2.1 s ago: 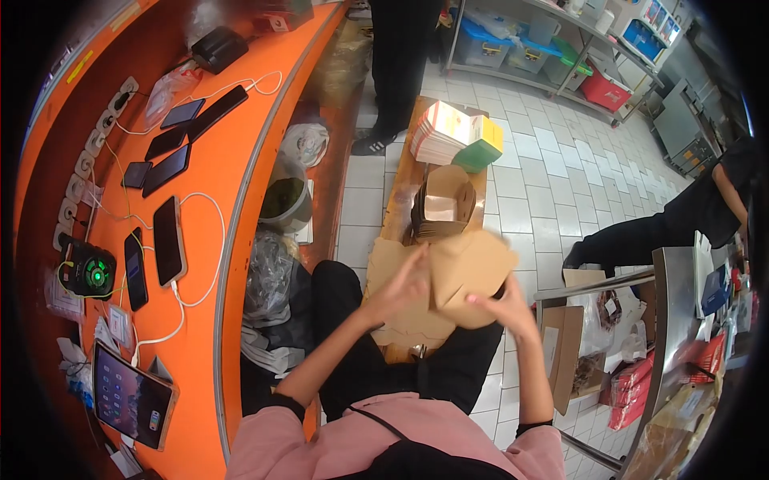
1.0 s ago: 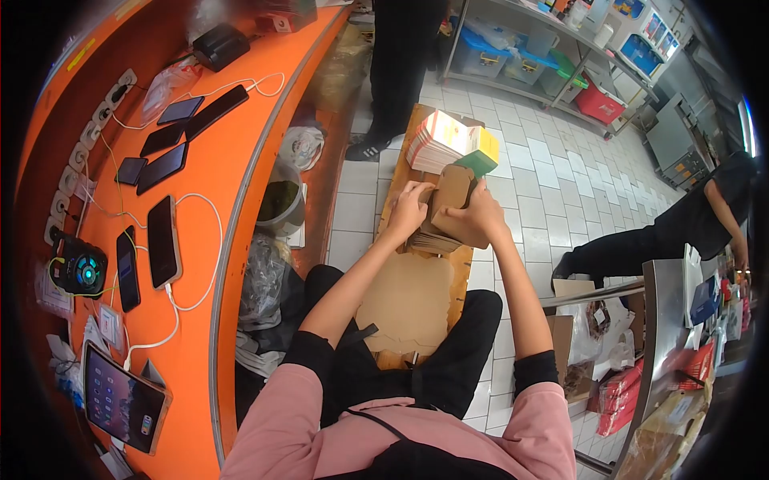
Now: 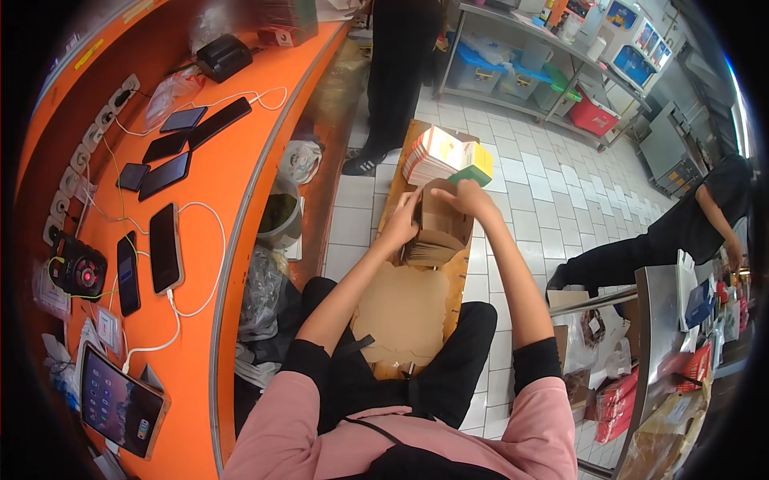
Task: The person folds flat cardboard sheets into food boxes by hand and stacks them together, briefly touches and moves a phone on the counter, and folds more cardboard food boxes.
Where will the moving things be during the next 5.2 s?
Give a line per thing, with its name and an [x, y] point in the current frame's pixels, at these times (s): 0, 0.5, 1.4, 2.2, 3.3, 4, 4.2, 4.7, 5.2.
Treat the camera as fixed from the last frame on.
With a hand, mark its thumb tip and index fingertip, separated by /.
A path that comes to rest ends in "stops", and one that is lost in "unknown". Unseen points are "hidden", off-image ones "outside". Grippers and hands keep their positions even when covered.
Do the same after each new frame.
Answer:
brown cardboard food box: [443, 216] [444, 218] [440, 218] [456, 217] [459, 221] [451, 219] stops
left hand: [412, 223]/[421, 186] [423, 208]/[423, 196] [417, 215]/[426, 201] [447, 217]/[449, 211] [461, 198]/[464, 191] [427, 214]/[432, 197] [410, 220]/[400, 202] [372, 319]/[353, 297] [366, 302]/[359, 292]
right hand: [430, 204]/[457, 197] [439, 240]/[429, 239] [451, 229]/[448, 226] [472, 204]/[476, 196] [477, 255]/[489, 248] [468, 227]/[468, 225] [477, 239]/[478, 237] [425, 329]/[444, 317] [437, 321]/[447, 316]

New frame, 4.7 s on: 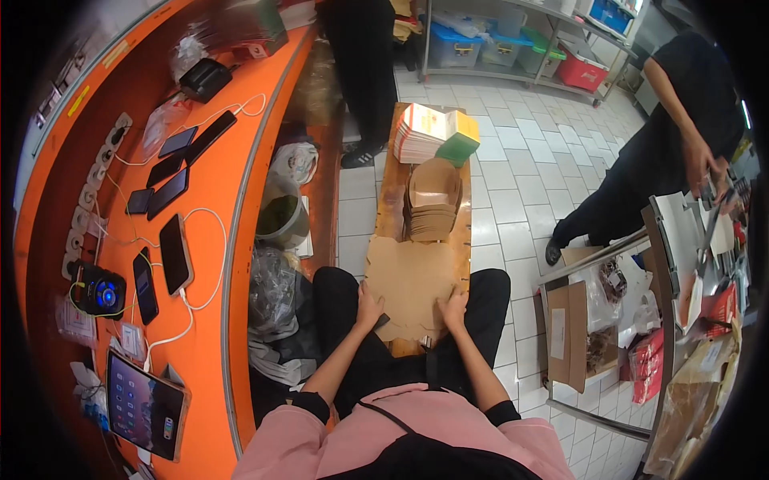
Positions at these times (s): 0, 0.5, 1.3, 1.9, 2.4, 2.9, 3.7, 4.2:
brown cardboard food box sheet: [411, 287] [410, 284] [448, 296] [423, 298] [431, 289] [409, 306] [409, 302] [427, 286]
left hand: [382, 298]/[362, 279] [374, 282]/[366, 273] [419, 278]/[420, 256] [410, 270]/[415, 263] [402, 259]/[404, 253] [409, 274]/[416, 269] [411, 281]/[419, 275] [413, 304]/[422, 288]
right hand: [437, 300]/[453, 286] [447, 291]/[457, 285] [495, 285]/[495, 273] [420, 272]/[421, 247] [463, 250]/[462, 242] [452, 282]/[443, 261] [452, 279]/[450, 256] [469, 266]/[463, 260]

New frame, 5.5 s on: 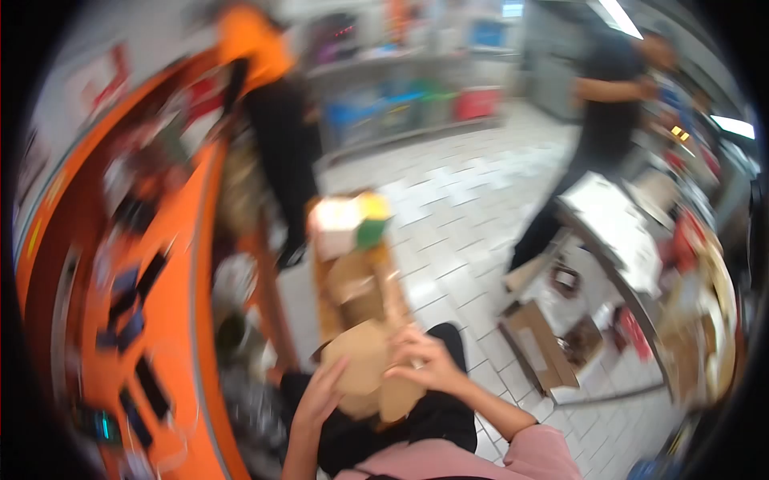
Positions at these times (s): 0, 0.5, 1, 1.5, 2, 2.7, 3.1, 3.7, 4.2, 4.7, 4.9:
brown cardboard food box sheet: [368, 362] [385, 346] [379, 351] [389, 358] [356, 361] [361, 359] [363, 349] [370, 397] [377, 350] [378, 399] [379, 412]
left hand: [343, 360]/[354, 351] [359, 354]/[368, 350] [365, 362]/[370, 347] [358, 360]/[383, 348] [387, 384]/[379, 360] [374, 394]/[375, 367] [367, 383]/[357, 375] [367, 387]/[366, 378] [366, 384]/[368, 377] [368, 394]/[375, 384] [369, 401]/[375, 398]
right hand: [387, 377]/[396, 363] [410, 357]/[424, 354] [403, 376]/[421, 365] [400, 377]/[415, 338] [378, 365]/[383, 319] [384, 370]/[382, 315] [401, 322]/[410, 301] [377, 383]/[370, 368] [380, 390]/[370, 368] [384, 388]/[376, 373] [385, 391]/[383, 381]

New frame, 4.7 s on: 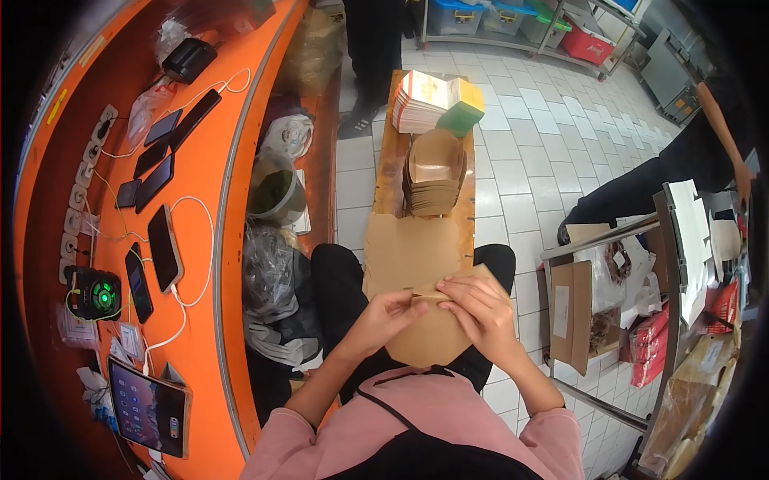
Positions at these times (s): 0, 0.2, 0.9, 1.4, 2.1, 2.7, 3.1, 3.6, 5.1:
brown cardboard food box sheet: [435, 318] [428, 334] [428, 325] [426, 329] [421, 304] [405, 301] [414, 321] [431, 293] [412, 308]
left hand: [425, 309]/[435, 297] [422, 317]/[428, 313] [422, 306]/[427, 294] [423, 304]/[424, 290] [415, 283]/[420, 273] [409, 288]/[414, 276] [417, 312]/[424, 294] [399, 308]/[420, 285] [403, 277]/[419, 273]
right hand: [447, 306]/[446, 287] [445, 311]/[448, 298] [450, 310]/[452, 294] [454, 307]/[451, 297] [469, 283]/[464, 266] [456, 298]/[444, 292] [457, 310]/[453, 297] [464, 295]/[463, 260] [442, 335]/[437, 329]

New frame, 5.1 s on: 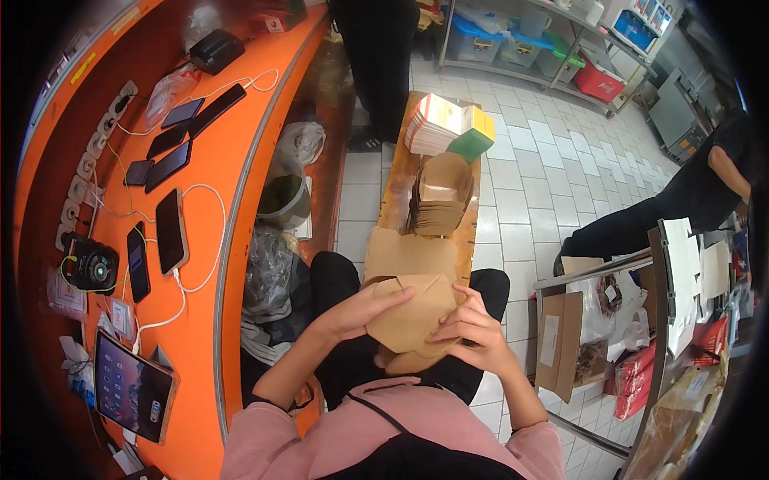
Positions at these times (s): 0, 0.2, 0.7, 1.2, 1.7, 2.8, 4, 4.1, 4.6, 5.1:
brown cardboard food box sheet: [415, 316] [414, 304] [407, 283] [380, 296] [374, 297] [390, 304] [387, 296] [384, 297] [391, 285] [413, 304]
left hand: [409, 286]/[423, 285] [411, 289]/[420, 282] [397, 301]/[404, 293] [383, 314]/[397, 291] [386, 321]/[404, 312] [400, 336]/[400, 301] [394, 329]/[388, 294] [390, 328]/[383, 293] [389, 310]/[384, 289] [236, 111]/[217, 92]
right hand: [440, 344]/[437, 337] [437, 340]/[443, 324] [431, 313]/[449, 315] [413, 332]/[431, 298] [410, 329]/[424, 267] [417, 331]/[432, 263] [410, 326]/[427, 265] [405, 324]/[422, 264] [410, 301]/[429, 258] [420, 303]/[439, 284]

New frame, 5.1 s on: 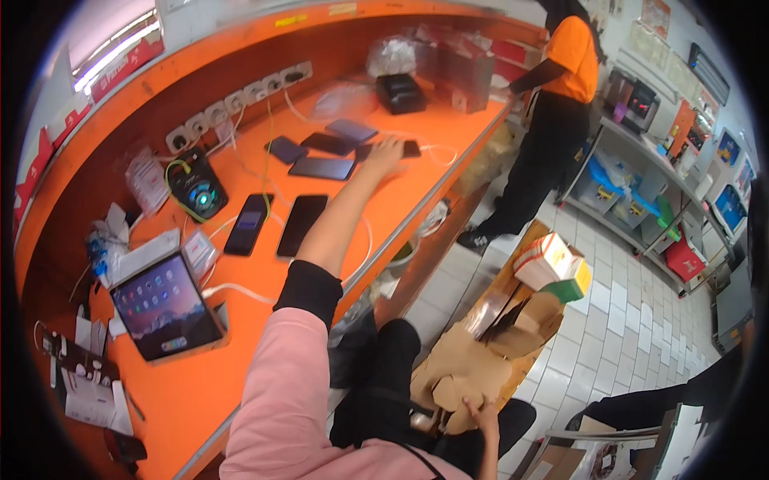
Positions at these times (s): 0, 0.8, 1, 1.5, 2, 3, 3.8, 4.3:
black smartphone with white cable: [390, 150] [394, 150] [392, 149] [393, 168] [376, 177] [384, 184] stops
left hand: [410, 166]/[400, 138] [399, 164]/[385, 136] [395, 167]/[388, 128] [375, 186]/[400, 139] [367, 196]/[380, 152] [369, 201]/[379, 157] [368, 202]/[387, 161] [368, 202]/[384, 164]
right hand: [464, 402]/[485, 394] [457, 413]/[478, 402] [458, 411]/[480, 403] [473, 337]/[490, 315] [444, 333]/[450, 311] [491, 401]/[494, 391] [482, 442]/[503, 426] [475, 440]/[502, 423]

